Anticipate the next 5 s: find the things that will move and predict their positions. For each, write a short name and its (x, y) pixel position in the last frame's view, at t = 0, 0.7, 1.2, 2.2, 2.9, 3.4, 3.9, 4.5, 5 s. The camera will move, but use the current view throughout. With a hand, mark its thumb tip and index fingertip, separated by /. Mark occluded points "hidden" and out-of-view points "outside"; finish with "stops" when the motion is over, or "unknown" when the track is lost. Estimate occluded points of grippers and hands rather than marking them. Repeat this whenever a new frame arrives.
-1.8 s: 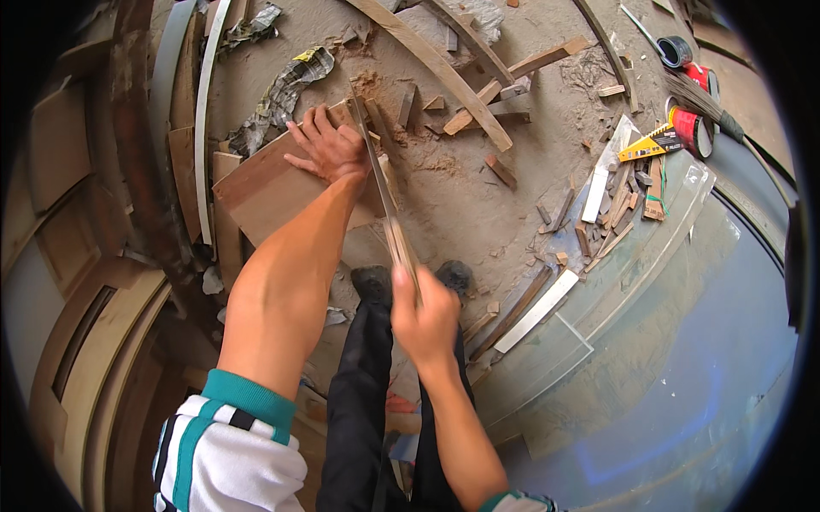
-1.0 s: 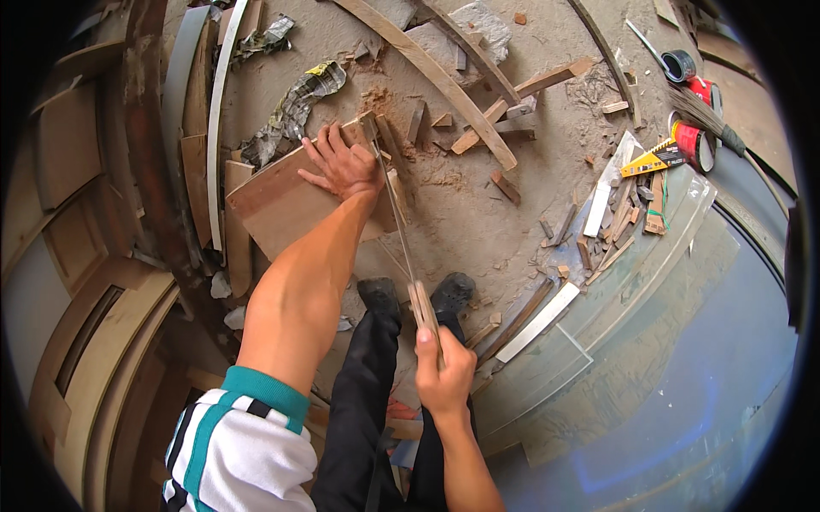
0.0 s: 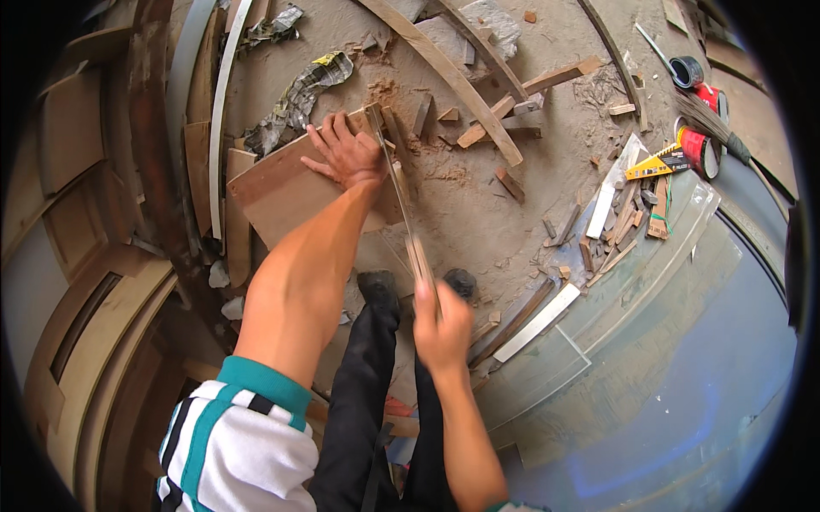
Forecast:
hand saw with wooden handle: (409, 228) (410, 242) (410, 229) (413, 266) (416, 269) (400, 184) (409, 248) (404, 194) (412, 267)
right hand: (424, 277)/(423, 299) (421, 287)/(421, 304) (423, 279)/(416, 297) (421, 302)/(415, 317) (426, 303)/(420, 312) (415, 242)/(415, 260) (417, 285)/(418, 304) (414, 248)/(415, 272) (420, 297)/(415, 321)

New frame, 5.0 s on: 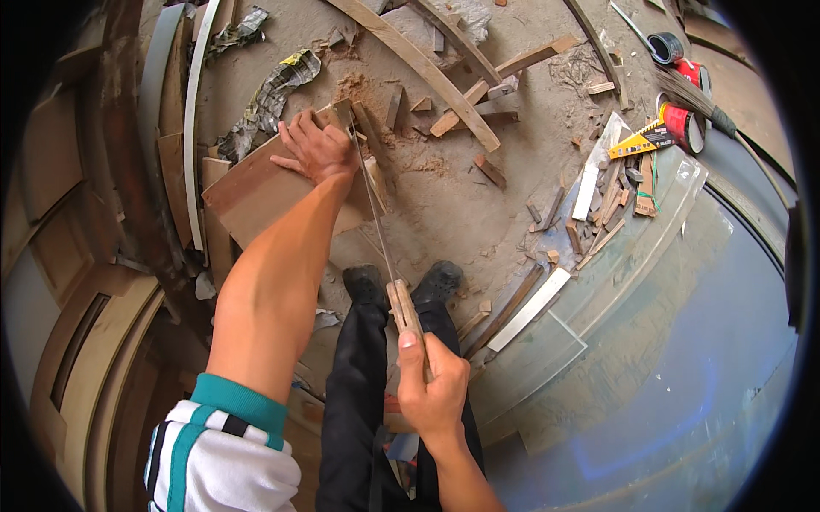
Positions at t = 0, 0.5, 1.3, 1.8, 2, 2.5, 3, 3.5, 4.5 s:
hand saw with wooden handle: (388, 262) (368, 162) (367, 187) (393, 245) (377, 198) (394, 246) (372, 172) (375, 202) (376, 206)
right hand: (398, 293)/(396, 318) (377, 218)/(379, 247) (375, 225)/(376, 245) (403, 287)/(398, 297) (393, 249)/(394, 271) (408, 293)/(404, 302) (384, 199)/(388, 237) (390, 230)/(395, 274) (387, 249)/(386, 268)

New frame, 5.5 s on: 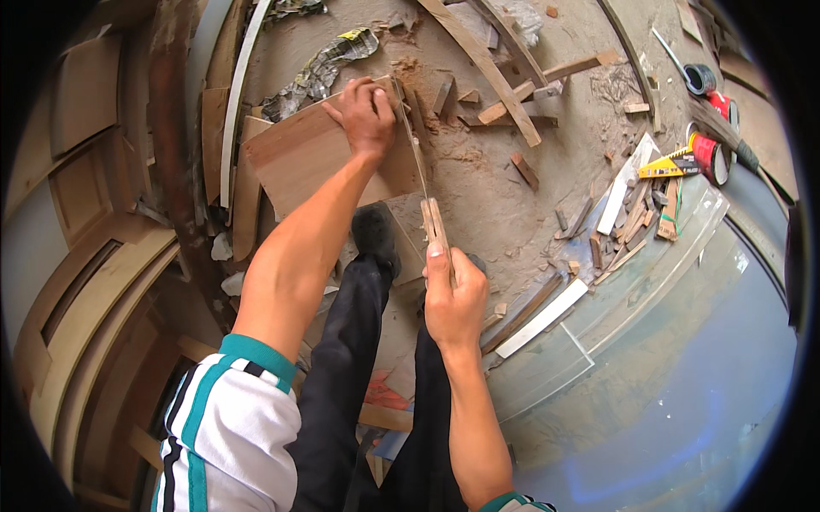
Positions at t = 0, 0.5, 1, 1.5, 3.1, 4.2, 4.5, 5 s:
hand saw with wooden handle: (427, 198) (422, 194) (430, 170) (422, 137) (423, 161) (430, 174) (430, 169) (426, 195)
right hand: (437, 244)/(433, 278) (433, 248)/(426, 282) (442, 221)/(448, 261) (430, 173)/(431, 214) (428, 206)/(425, 244) (442, 223)/(442, 261) (445, 230)/(448, 270) (433, 232)/(424, 261)

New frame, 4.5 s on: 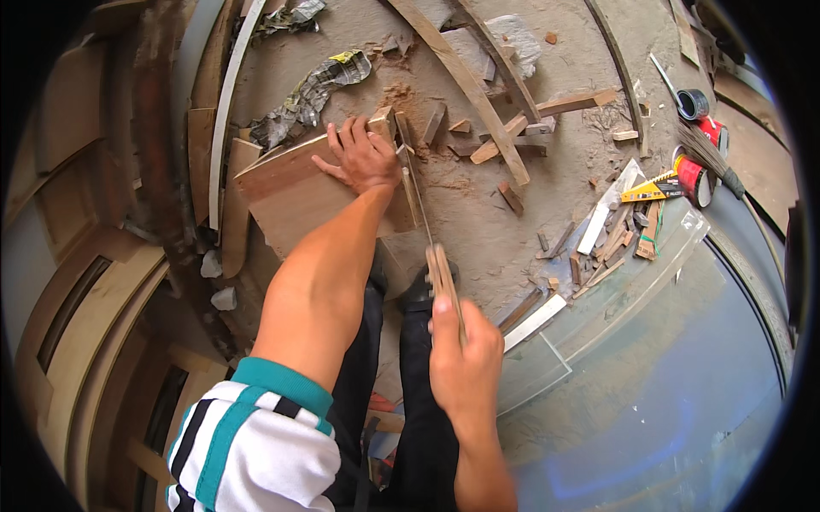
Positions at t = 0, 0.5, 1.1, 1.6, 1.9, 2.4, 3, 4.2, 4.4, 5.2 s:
hand saw with wooden handle: (430, 241) (424, 256) (420, 194) (440, 274) (420, 218) (432, 272) (424, 201) (426, 214) (424, 206) (413, 207)
right hand: (444, 303)/(444, 331) (431, 296)/(420, 314) (425, 246)/(422, 268) (448, 309)/(436, 328) (430, 275)/(422, 287) (434, 299)/(425, 317) (427, 256)/(425, 279) (425, 270)/(424, 289) (423, 260)/(421, 278) (413, 248)/(419, 261)

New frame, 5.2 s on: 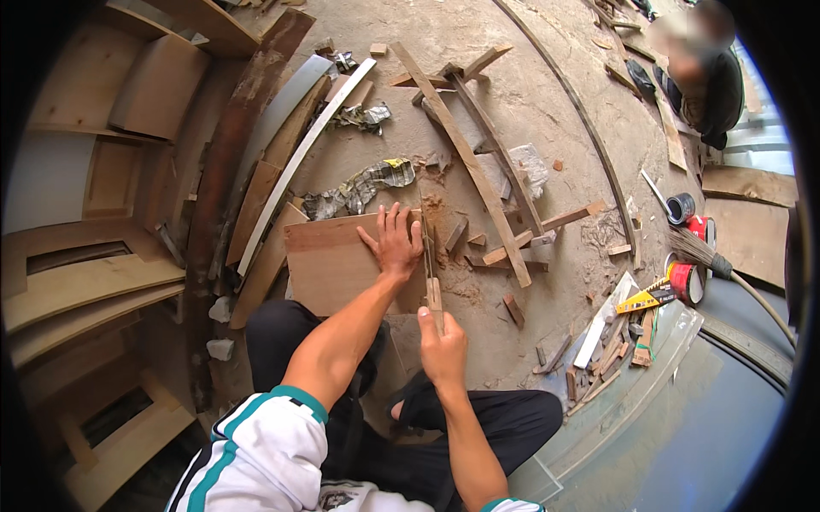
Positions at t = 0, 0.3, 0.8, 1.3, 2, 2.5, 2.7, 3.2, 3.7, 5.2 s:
hand saw with wooden handle: (432, 278) (432, 275) (440, 283) (436, 282) (443, 268) (442, 273) (447, 280) (437, 283) (433, 249) (436, 276)
left hand: (414, 227)/(405, 213) (415, 217)/(409, 209) (424, 211)/(417, 214) (410, 202)/(396, 193) (402, 225)/(397, 212) (411, 228)/(403, 213) (418, 230)/(407, 212) (410, 218)/(407, 210) (411, 230)/(407, 217) (405, 224)/(405, 213)
right hand: (426, 310)/(429, 329) (435, 316)/(437, 332) (441, 315)/(440, 327) (435, 316)/(434, 331) (448, 309)/(444, 337) (436, 316)/(442, 340) (446, 323)/(448, 348) (435, 324)/(433, 346) (437, 278)/(432, 301) (433, 299)/(428, 316)

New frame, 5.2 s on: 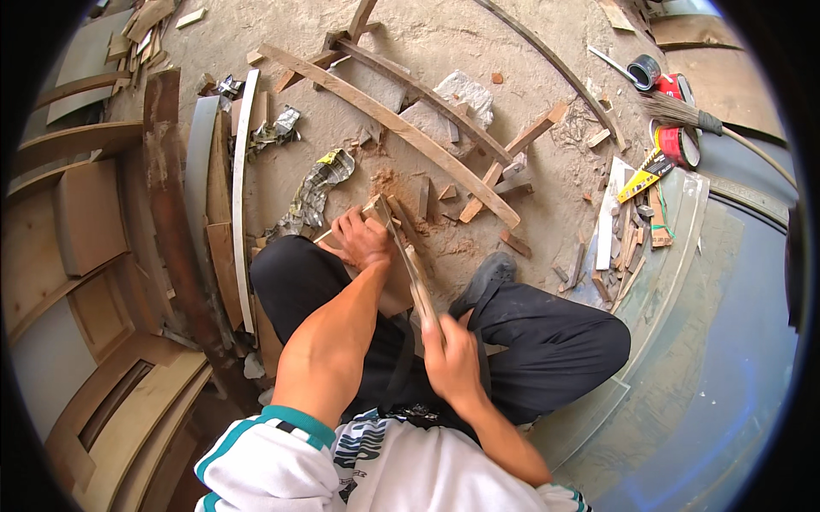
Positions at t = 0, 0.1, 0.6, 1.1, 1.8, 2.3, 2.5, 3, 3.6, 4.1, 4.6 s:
hand saw with wooden handle: (415, 275) (396, 236) (402, 248) (409, 247) (402, 252) (408, 257) (416, 271) (424, 285) (431, 299) (430, 310) (443, 294)
left hand: (366, 220)/(361, 207) (366, 218)/(362, 207) (366, 213)/(362, 205) (362, 202)/(356, 198) (355, 190)/(352, 197) (347, 197)/(345, 207) (348, 197)/(345, 203) (344, 193)/(342, 201) (377, 215)/(363, 205) (381, 221)/(373, 207) (381, 228)/(372, 222)
right hand: (421, 303)/(426, 317) (414, 277)/(418, 291) (416, 278)/(421, 293) (429, 278)/(430, 296) (417, 280)/(419, 288) (421, 293)/(427, 304) (430, 313)/(435, 323) (441, 324)/(445, 332) (449, 328)/(452, 337) (446, 345)/(454, 349) (469, 322)/(466, 333)

